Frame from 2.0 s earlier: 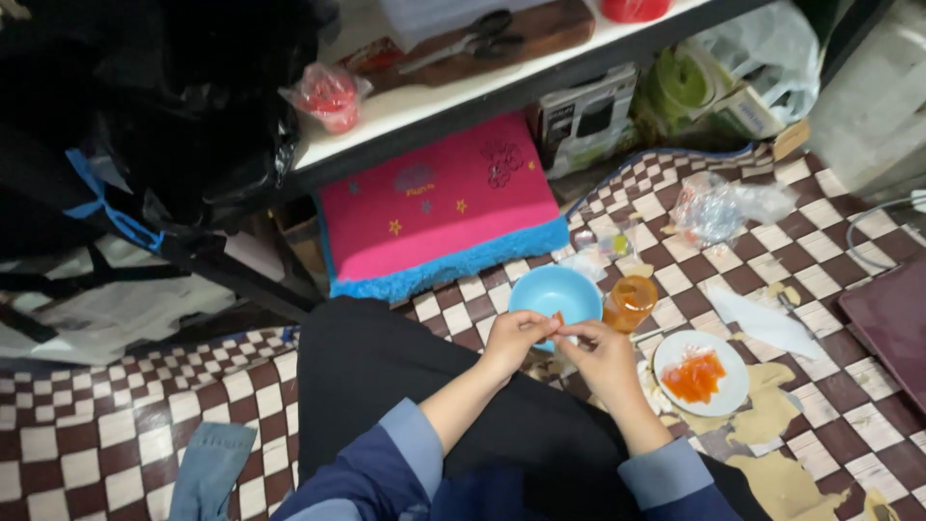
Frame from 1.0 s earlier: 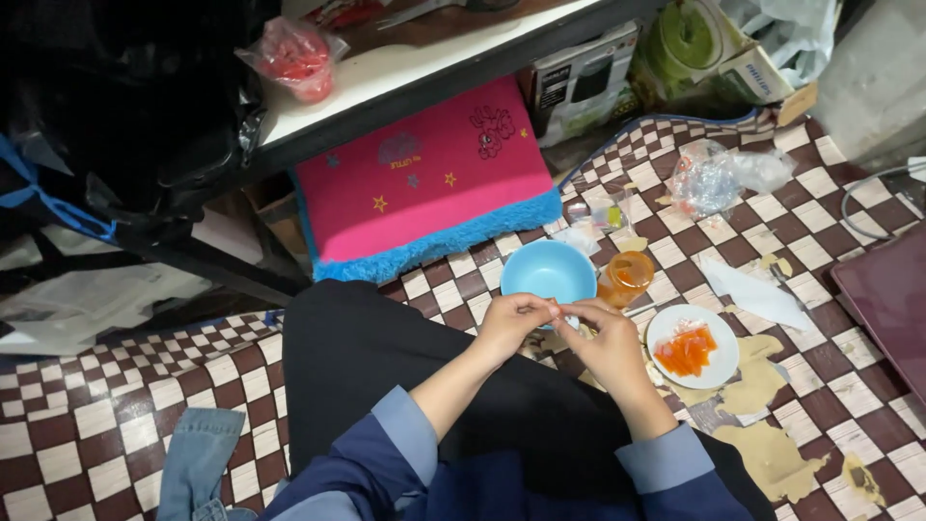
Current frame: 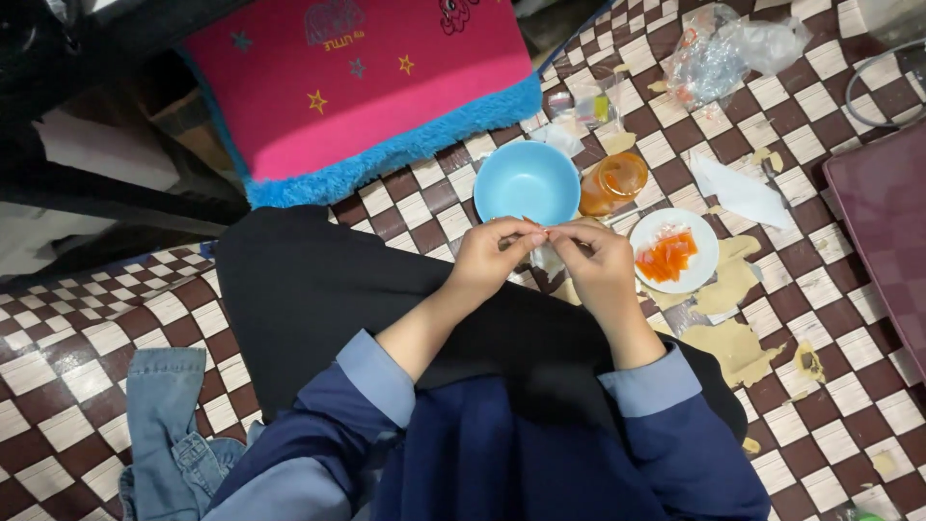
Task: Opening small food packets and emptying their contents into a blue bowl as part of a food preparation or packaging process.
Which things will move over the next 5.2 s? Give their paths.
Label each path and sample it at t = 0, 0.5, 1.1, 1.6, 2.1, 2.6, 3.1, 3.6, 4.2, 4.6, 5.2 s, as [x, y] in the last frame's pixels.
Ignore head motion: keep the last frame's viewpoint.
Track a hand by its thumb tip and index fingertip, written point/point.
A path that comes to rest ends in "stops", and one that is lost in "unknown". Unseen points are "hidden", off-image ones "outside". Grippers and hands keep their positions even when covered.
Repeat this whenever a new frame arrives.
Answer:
small orange food packet: [546, 234] [541, 234] [530, 254] [525, 247] [532, 255] [534, 248] [526, 261] [526, 259] [539, 258] stops
crumpled white tissue: [547, 258] [556, 245] [533, 229] [529, 227] [545, 232] [540, 233] [536, 237] [543, 239] [563, 235] [552, 232] [547, 238]
left hand: [546, 235]/[544, 230] [539, 231]/[539, 230] [538, 238]/[540, 231] [537, 231]/[536, 225] [539, 236]/[539, 222] [535, 247]/[536, 234] [531, 242]/[522, 221] [536, 237]/[521, 219] [546, 239]/[539, 214] [544, 238]/[539, 214] [544, 243]/[544, 222]
right hand: [552, 234]/[544, 229] [574, 229]/[564, 215] [539, 244]/[530, 241] [536, 237]/[531, 222] [547, 238]/[554, 213] [538, 244]/[559, 194] [539, 244]/[559, 189] [538, 244]/[551, 216] [581, 222]/[580, 204] [565, 240]/[575, 210] [545, 253]/[554, 220]

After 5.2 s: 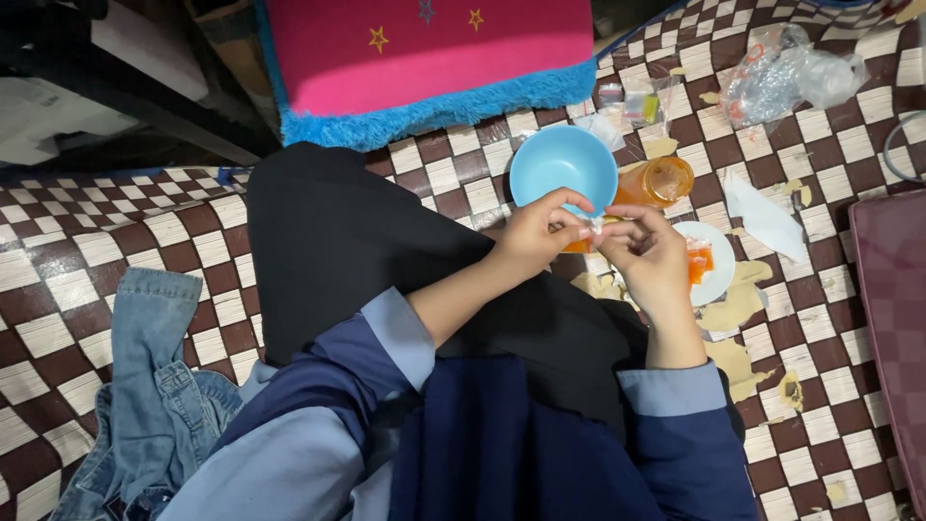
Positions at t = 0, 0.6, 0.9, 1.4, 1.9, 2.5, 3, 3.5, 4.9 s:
crumpled white tissue: [596, 226] [591, 222] [591, 231] [588, 227] [588, 229] [592, 223] [639, 268] [625, 271] [624, 233]
left hand: [591, 231]/[595, 209] [582, 220]/[583, 195] [580, 216]/[577, 192] [579, 218]/[576, 194] [581, 220]/[580, 194] [588, 226]/[592, 203] [584, 219]/[582, 194] [594, 228]/[594, 204] [604, 223]/[603, 196]
right hand: [590, 241]/[607, 209] [583, 236]/[589, 225] [584, 245]/[594, 220] [584, 242]/[592, 230] [584, 242]/[590, 237] [591, 247]/[605, 242] [658, 259]/[659, 250] [649, 270]/[657, 270] [634, 243]/[638, 242]

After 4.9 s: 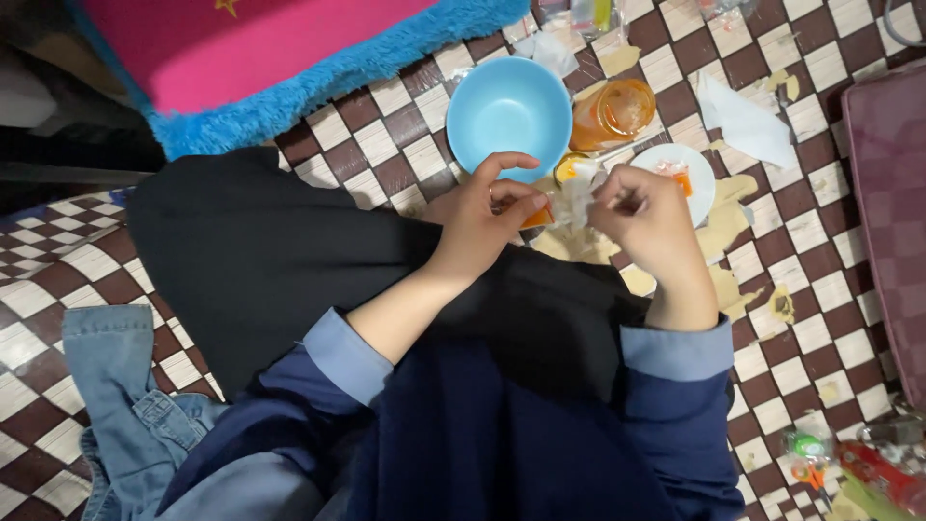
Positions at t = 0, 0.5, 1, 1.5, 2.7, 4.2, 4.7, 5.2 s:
small orange food packet: [535, 217] [529, 211] [523, 212] [521, 204] [529, 221] [489, 179] stops
crumpled white tissue: [579, 197] [546, 184] [543, 181] [544, 174] [532, 189] hidden hidden hidden
left hand: [547, 201]/[541, 168] [535, 193]/[530, 161] [534, 193]/[530, 161] [527, 187]/[516, 144] [530, 210]/[543, 159] [490, 155]/[465, 113] [486, 158]/[458, 114] [482, 158]/[456, 117]
right hand: [591, 207]/[596, 205] [571, 200]/[555, 197] [539, 213]/[550, 191] [543, 204]/[563, 170] [546, 202]/[558, 175] unknown

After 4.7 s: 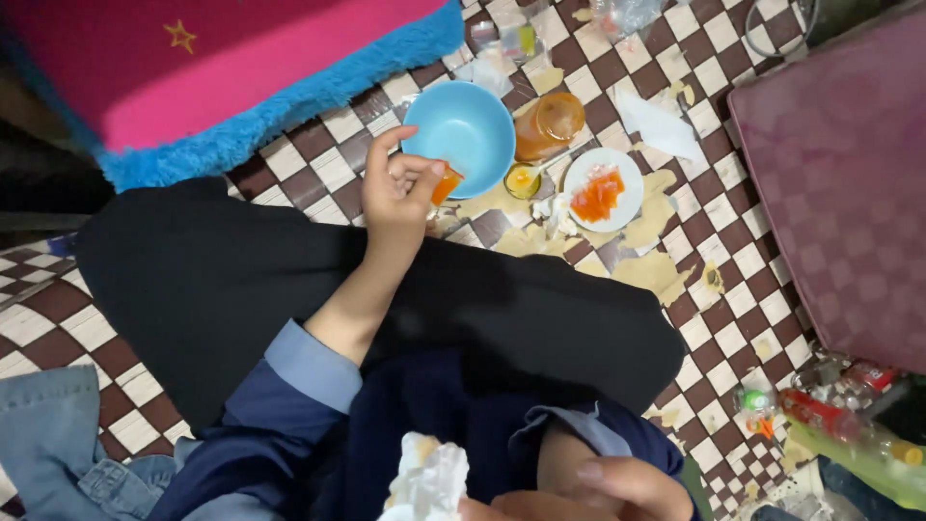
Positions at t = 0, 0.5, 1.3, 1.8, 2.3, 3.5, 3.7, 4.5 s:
small orange food packet: [446, 182] [443, 179] [477, 199] [475, 203] [474, 205] [483, 223] [485, 228] [480, 214]
crumpled white tissue: hidden hidden [502, 174] [500, 190] [495, 187] [490, 185] [492, 189] [505, 189]
left hand: [443, 160]/[413, 122] [440, 159]/[411, 124] [475, 187]/[464, 148] [471, 191]/[463, 152] [472, 192]/[465, 154] [482, 210]/[483, 171] [483, 217]/[486, 176] [478, 198]/[470, 163]

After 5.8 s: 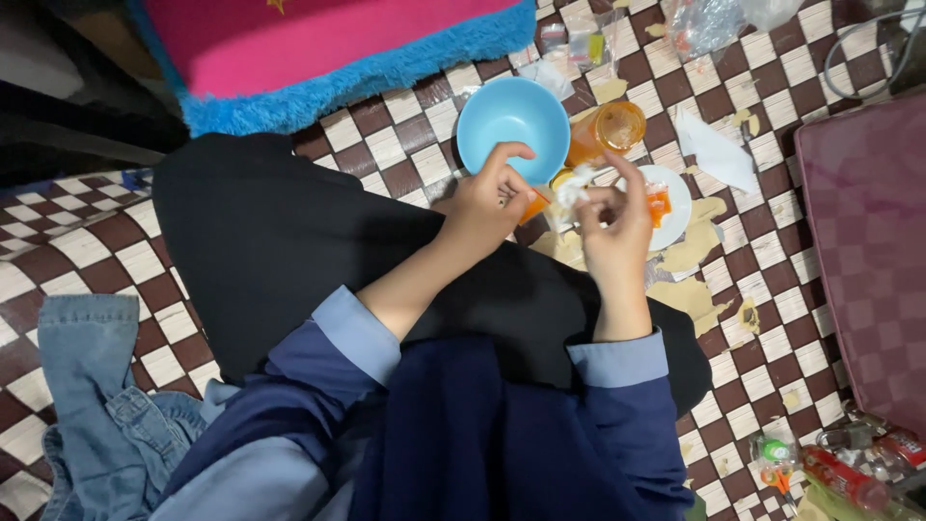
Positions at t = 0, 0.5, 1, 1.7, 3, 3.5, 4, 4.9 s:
small orange food packet: [532, 207] [515, 209] [512, 195] [581, 225] hidden hidden hidden hidden
crumpled white tissue: [570, 198] [544, 184] [533, 181] [594, 208] [668, 214] [635, 165] [552, 183] [524, 179]
left hand: [529, 197]/[532, 163] [513, 196]/[515, 153] [507, 200]/[506, 165] [504, 203]/[513, 191] [536, 216]/[543, 204] [539, 207]/[545, 195] [539, 217]/[545, 177] [508, 182]/[507, 157]
right hand: [578, 204]/[607, 154] [558, 191]/[562, 169] [529, 196]/[546, 163] [599, 216]/[602, 196] [680, 198]/[689, 195] [652, 158]/[661, 145] [560, 190]/[562, 182] [549, 187]/[548, 172]

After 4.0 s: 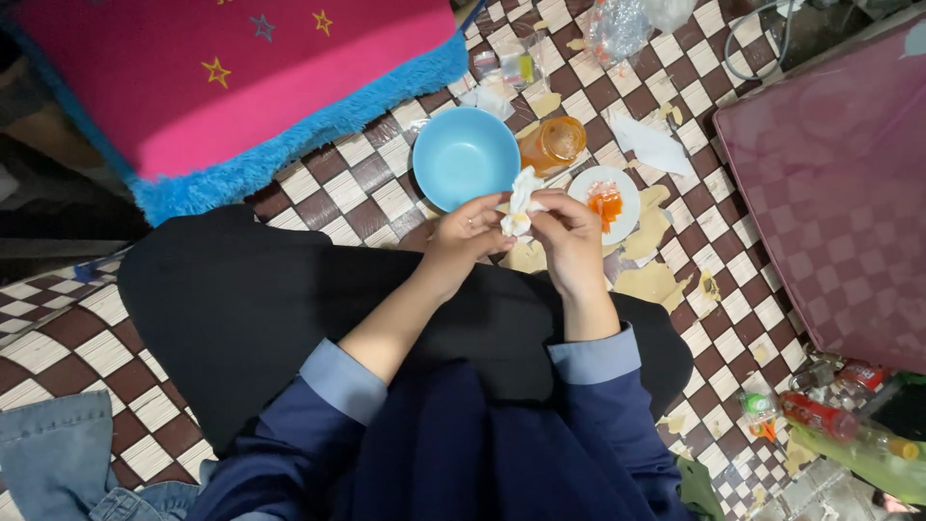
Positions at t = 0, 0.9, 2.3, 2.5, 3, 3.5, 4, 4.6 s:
crumpled white tissue: [519, 203] [492, 203] [494, 214] [490, 216] [568, 213] [630, 209] [579, 188] [587, 182]
left hand: [513, 236]/[511, 197] [477, 208]/[472, 184] [496, 213]/[483, 177] [490, 215]/[480, 180] [501, 215]/[488, 195] [484, 214]/[488, 196] [507, 220]/[499, 214] [505, 224]/[503, 210]
right hand: [528, 208]/[529, 201] [518, 208]/[515, 195] [489, 227]/[494, 202] [491, 228]/[492, 206] [583, 191]/[578, 184] [650, 203]/[651, 200] [593, 185]/[594, 175] [599, 152]/[600, 149]

